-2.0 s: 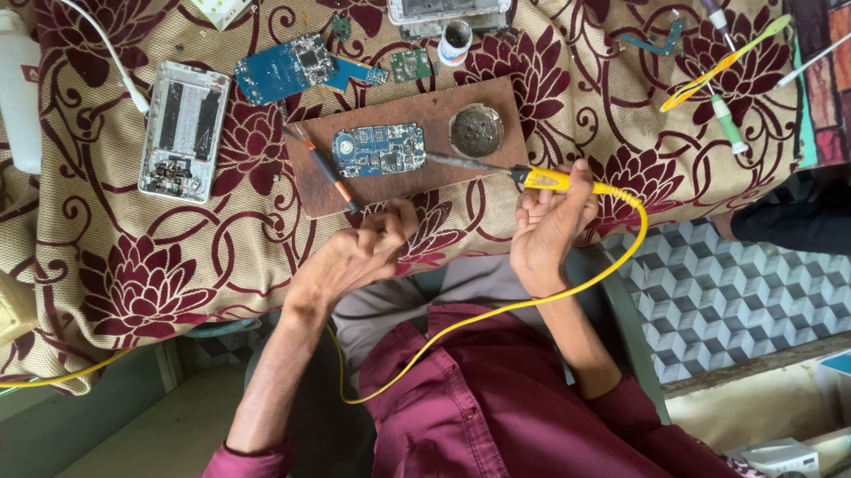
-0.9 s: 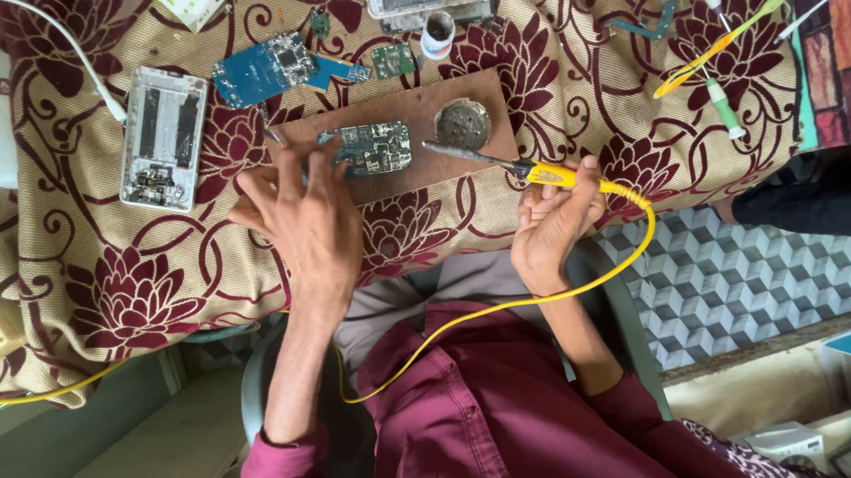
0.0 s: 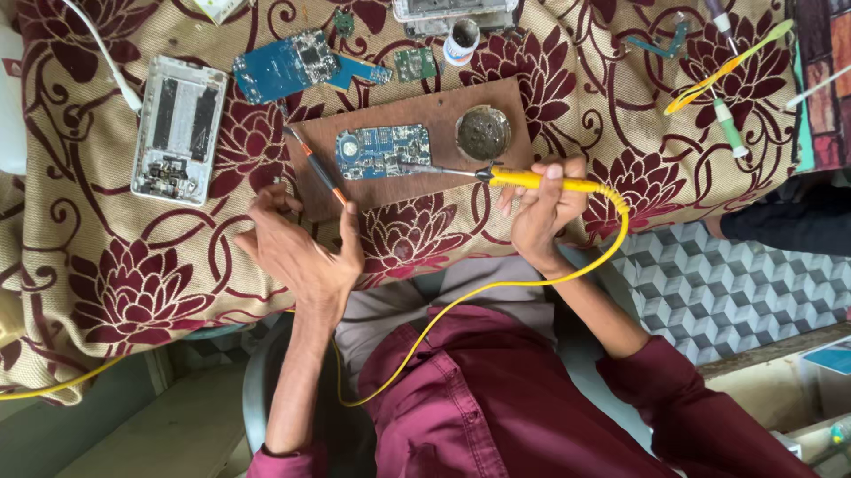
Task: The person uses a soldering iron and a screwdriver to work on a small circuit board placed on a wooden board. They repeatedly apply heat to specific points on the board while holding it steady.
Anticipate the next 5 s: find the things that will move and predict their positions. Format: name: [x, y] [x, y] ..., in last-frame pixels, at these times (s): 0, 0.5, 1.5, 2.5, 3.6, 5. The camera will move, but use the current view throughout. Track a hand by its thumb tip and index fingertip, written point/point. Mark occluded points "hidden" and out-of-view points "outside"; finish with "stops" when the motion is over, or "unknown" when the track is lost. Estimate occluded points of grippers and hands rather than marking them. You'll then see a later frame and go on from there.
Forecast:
black and orange screwdriver: [323, 174] [330, 184] [331, 179] [326, 170] [362, 200] [326, 179]
left hand: [354, 203]/[282, 188] [381, 210]/[308, 172] [342, 196]/[312, 194] [388, 196]/[376, 169] [345, 222]/[309, 199] [279, 192]/[284, 169]

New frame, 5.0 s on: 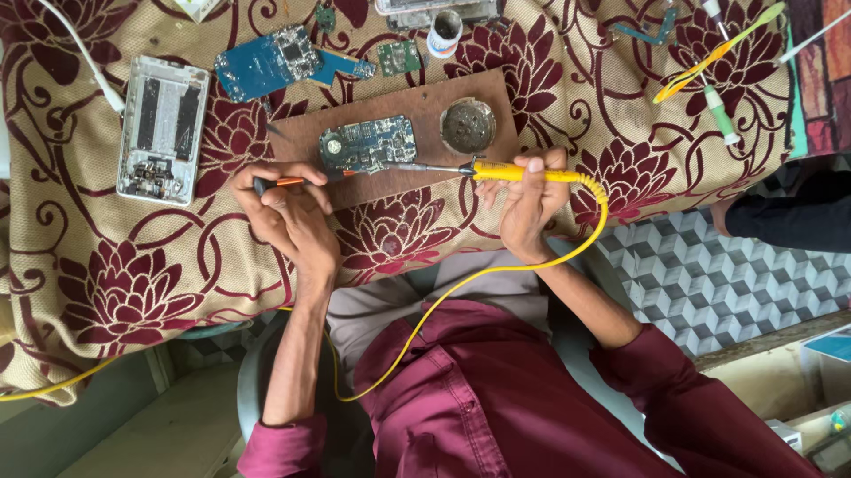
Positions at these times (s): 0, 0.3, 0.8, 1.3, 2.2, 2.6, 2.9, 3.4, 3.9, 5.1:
left hand: [264, 195]/[270, 173] [273, 199]/[280, 176] [274, 190]/[282, 169] [288, 177]/[280, 158] [293, 173]/[281, 154] [291, 172]/[282, 153] [277, 175]/[271, 155] [280, 176]/[278, 156] stops
right hand: [536, 163]/[524, 166] [529, 166]/[520, 168] [528, 166]/[520, 166] [524, 168]/[517, 171] [526, 168]/[518, 171] [528, 167]/[520, 170] [529, 165]/[521, 168] [524, 166]/[518, 164] [523, 164]/[516, 164] [517, 174]/[513, 173]

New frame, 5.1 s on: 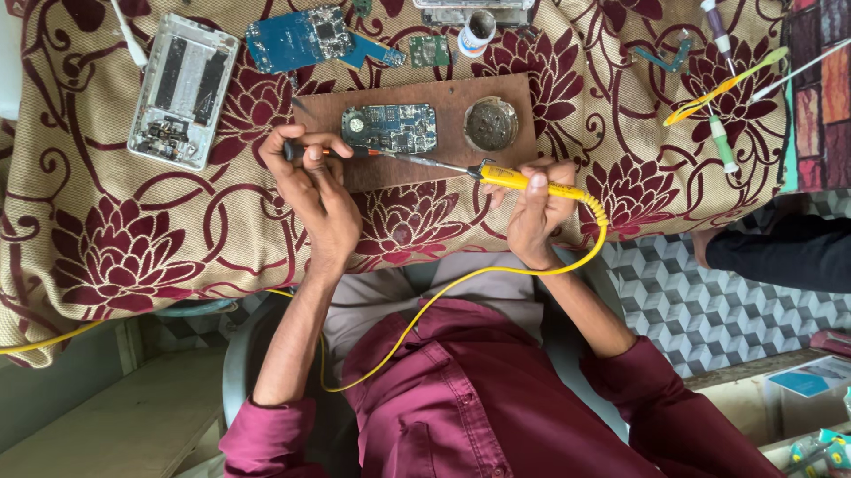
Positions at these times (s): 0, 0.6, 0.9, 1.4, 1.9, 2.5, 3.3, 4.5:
right hand: [538, 177]/[532, 176] [542, 177]/[533, 175] [536, 175]/[532, 174] [538, 176]/[531, 172] [540, 175]/[531, 173] [541, 167]/[532, 167] [546, 160]/[534, 163] [542, 160]/[531, 162]

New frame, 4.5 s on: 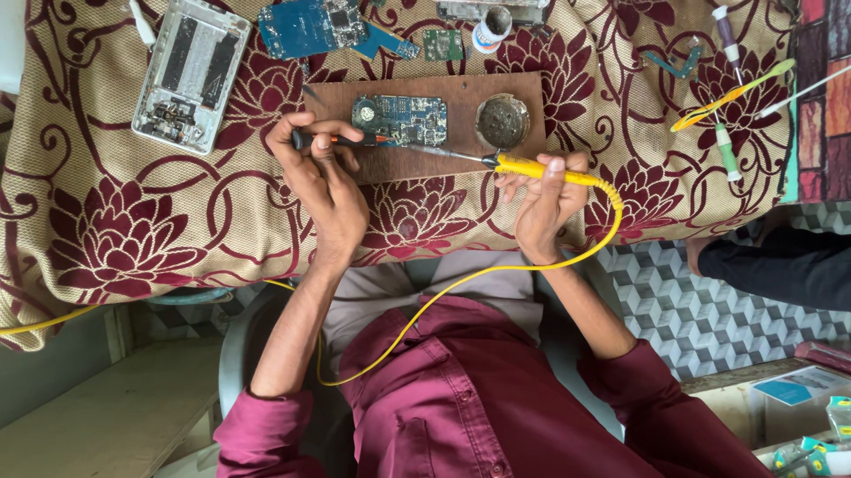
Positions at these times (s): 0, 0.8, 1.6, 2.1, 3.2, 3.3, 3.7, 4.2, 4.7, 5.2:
yellow soldering iron: [511, 165] [507, 165] [521, 157] [527, 161] [517, 169] [517, 169] [520, 167] [516, 168] [577, 149] [584, 146]
black and orange screwdriver: [342, 139] [331, 138] [347, 140] [355, 140] [359, 133] [358, 133] [354, 130] [341, 128] [320, 154] hidden
small blue circuit board with round silver part: [400, 121] [408, 126] [423, 132] [431, 134] [419, 123] [421, 121] [420, 119] [419, 130] [419, 130] [426, 129]
left hand: [317, 136]/[310, 116] [300, 139]/[294, 121] [314, 134]/[309, 113] [323, 138]/[320, 123] [332, 128]/[332, 120] [334, 126]/[331, 120] [328, 127]/[325, 121] [309, 127]/[309, 118] [324, 152]/[318, 121] [415, 144]/[415, 121]
right hand: [557, 162]/[545, 164] [554, 157]/[543, 162] [570, 159]/[554, 161] [574, 165]/[556, 164] [562, 171]/[551, 170] [563, 171]/[551, 169] [567, 168]/[554, 168] [564, 168]/[551, 170] [636, 150]/[603, 147] [639, 147]/[607, 146]

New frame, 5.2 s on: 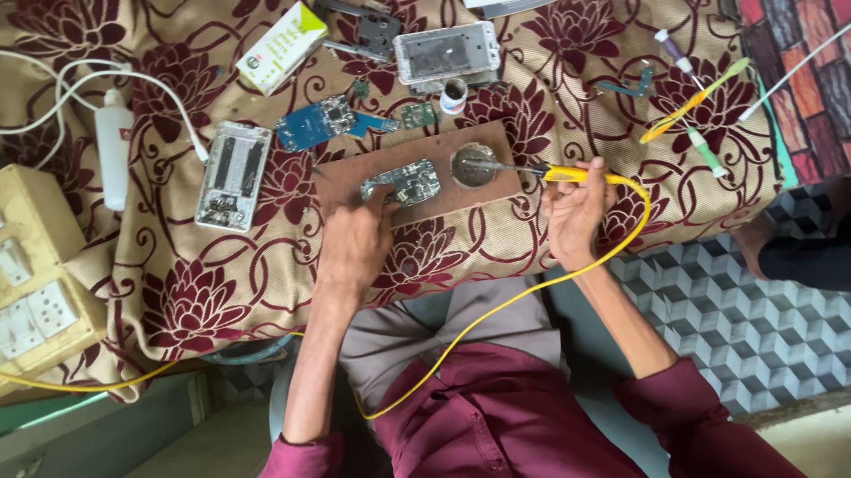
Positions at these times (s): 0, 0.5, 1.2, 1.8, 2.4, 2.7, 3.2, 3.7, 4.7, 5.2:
yellow soldering iron: [556, 173] [553, 170] [548, 172] [550, 169] [548, 171] [545, 170] [547, 172] [545, 173] [515, 183] [542, 174]
small blue circuit board with round silver part: [400, 186] [401, 186] [402, 185] [403, 181] [410, 185] [407, 184] [407, 187] [417, 195] [399, 190] [399, 190]
left hand: [393, 199]/[391, 182] [387, 206]/[401, 191] [397, 195]/[390, 195] [386, 176]/[386, 157] [403, 187]/[381, 170] [413, 186]/[385, 176] [405, 201]/[385, 180] [414, 193]/[390, 192] [291, 205]/[254, 207] [309, 191]/[284, 172]
right hand: [602, 163]/[579, 168] [600, 162]/[575, 163] [595, 161]/[571, 165] [600, 161]/[574, 163] [597, 163]/[572, 166] [594, 163]/[570, 164] [597, 163]/[572, 166] [593, 162]/[572, 167] [561, 178]/[545, 176] [588, 171]/[571, 170]

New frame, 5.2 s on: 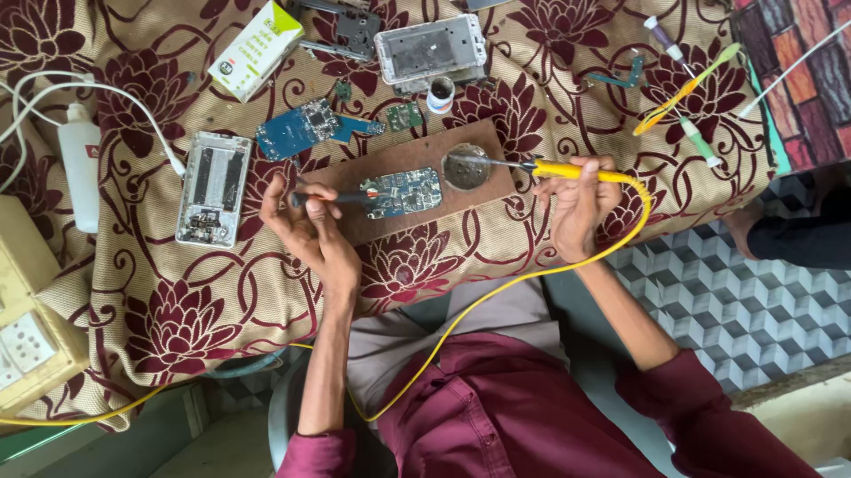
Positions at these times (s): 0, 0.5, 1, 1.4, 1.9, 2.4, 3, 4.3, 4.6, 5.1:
yellow soldering iron: [547, 169] [555, 159] [558, 158] [556, 161] [551, 174] [530, 191] [523, 189] [552, 179] [503, 195] [499, 200]
left hand: [311, 199]/[283, 180] [322, 199]/[303, 187] [327, 202]/[298, 185] [328, 201]/[297, 186] [327, 202]/[310, 176] [333, 199]/[301, 165] [339, 193]/[311, 160] [331, 197]/[302, 164] stops
right hand: [594, 165]/[575, 164] [606, 151]/[583, 154] [611, 152]/[587, 154] [608, 152]/[585, 156] [601, 173]/[587, 170] [573, 191]/[566, 191] [559, 192]/[559, 195] [604, 170]/[593, 178] [544, 192]/[538, 191] [539, 204]/[533, 199]

